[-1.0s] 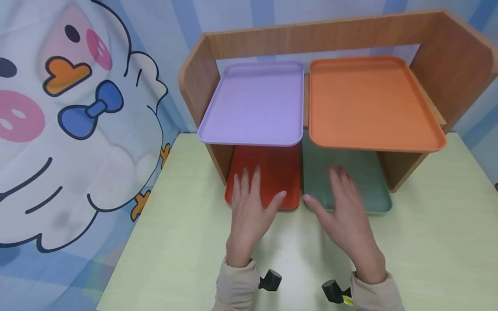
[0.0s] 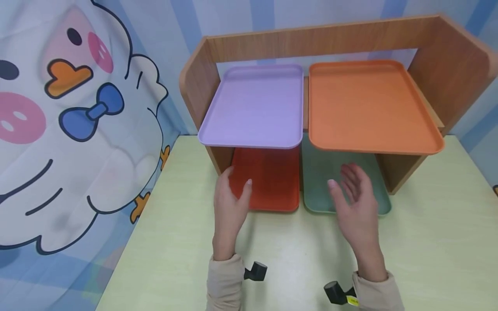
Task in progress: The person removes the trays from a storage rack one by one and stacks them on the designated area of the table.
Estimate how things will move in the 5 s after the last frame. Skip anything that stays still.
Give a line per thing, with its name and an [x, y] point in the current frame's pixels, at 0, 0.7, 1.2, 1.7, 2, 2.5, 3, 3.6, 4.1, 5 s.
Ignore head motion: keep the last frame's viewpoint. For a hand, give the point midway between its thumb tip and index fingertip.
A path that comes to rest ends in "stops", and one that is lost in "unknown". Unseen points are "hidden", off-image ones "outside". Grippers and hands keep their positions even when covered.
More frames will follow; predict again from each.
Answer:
orange tray: [367, 104] [367, 104] [367, 104] [367, 104] [367, 104] [367, 104] [367, 104] [366, 104] [370, 112] [374, 127]
left hand: [241, 172] [226, 166] [218, 160] [214, 154] stops
right hand: [333, 171] [348, 166] [357, 161] [362, 157] [364, 154] [364, 150] [365, 143] [366, 145] [371, 158] [392, 178]

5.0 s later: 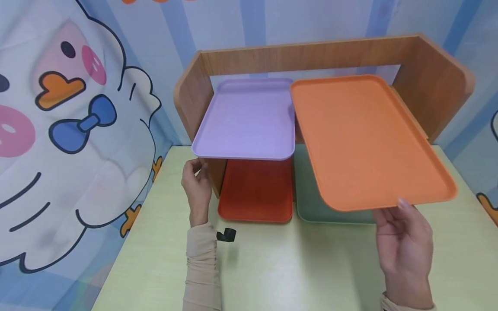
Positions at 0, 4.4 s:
orange tray: [363, 138] [320, 248]
right hand: [382, 188] [388, 241]

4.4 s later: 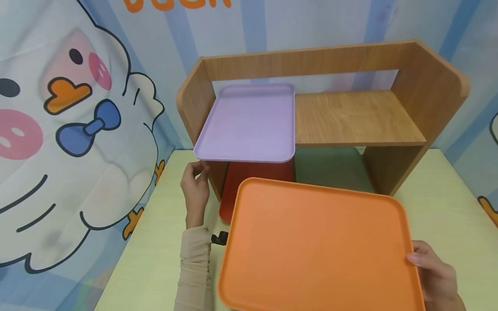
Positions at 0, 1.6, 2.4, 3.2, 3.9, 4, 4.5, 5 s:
orange tray: [321, 251] [308, 272] [298, 275] [296, 274] stops
right hand: [389, 243] [362, 261] [349, 263] [346, 266] [344, 271] stops

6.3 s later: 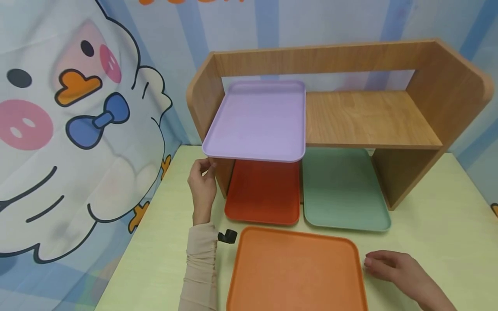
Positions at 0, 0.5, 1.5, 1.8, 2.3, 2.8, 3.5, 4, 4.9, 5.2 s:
right hand: [357, 251] [353, 230] [325, 206] [316, 200] [298, 185] [282, 174] [269, 166] [263, 158] [263, 155] [267, 159]

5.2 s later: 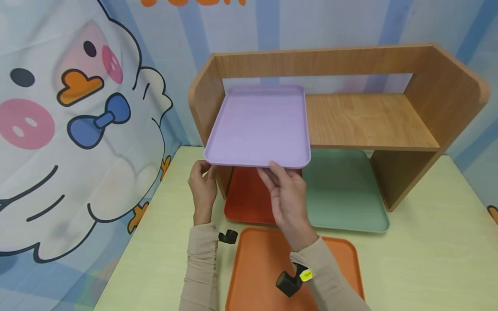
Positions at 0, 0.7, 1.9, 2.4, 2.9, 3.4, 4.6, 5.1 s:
purple tray: [260, 124] [270, 135] [290, 155] [294, 170] [294, 195] [295, 218] hidden hidden
right hand: [268, 159] [290, 171] [333, 196] [351, 205] [360, 214] [366, 222] unknown

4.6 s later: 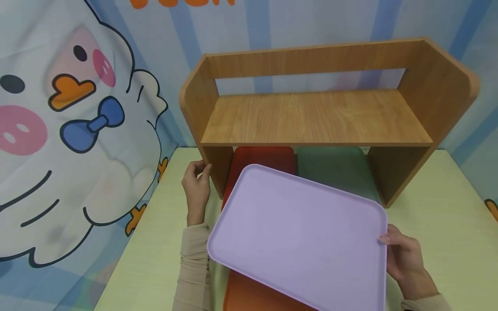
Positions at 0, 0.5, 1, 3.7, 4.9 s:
purple tray: hidden hidden [313, 259] hidden [295, 275]

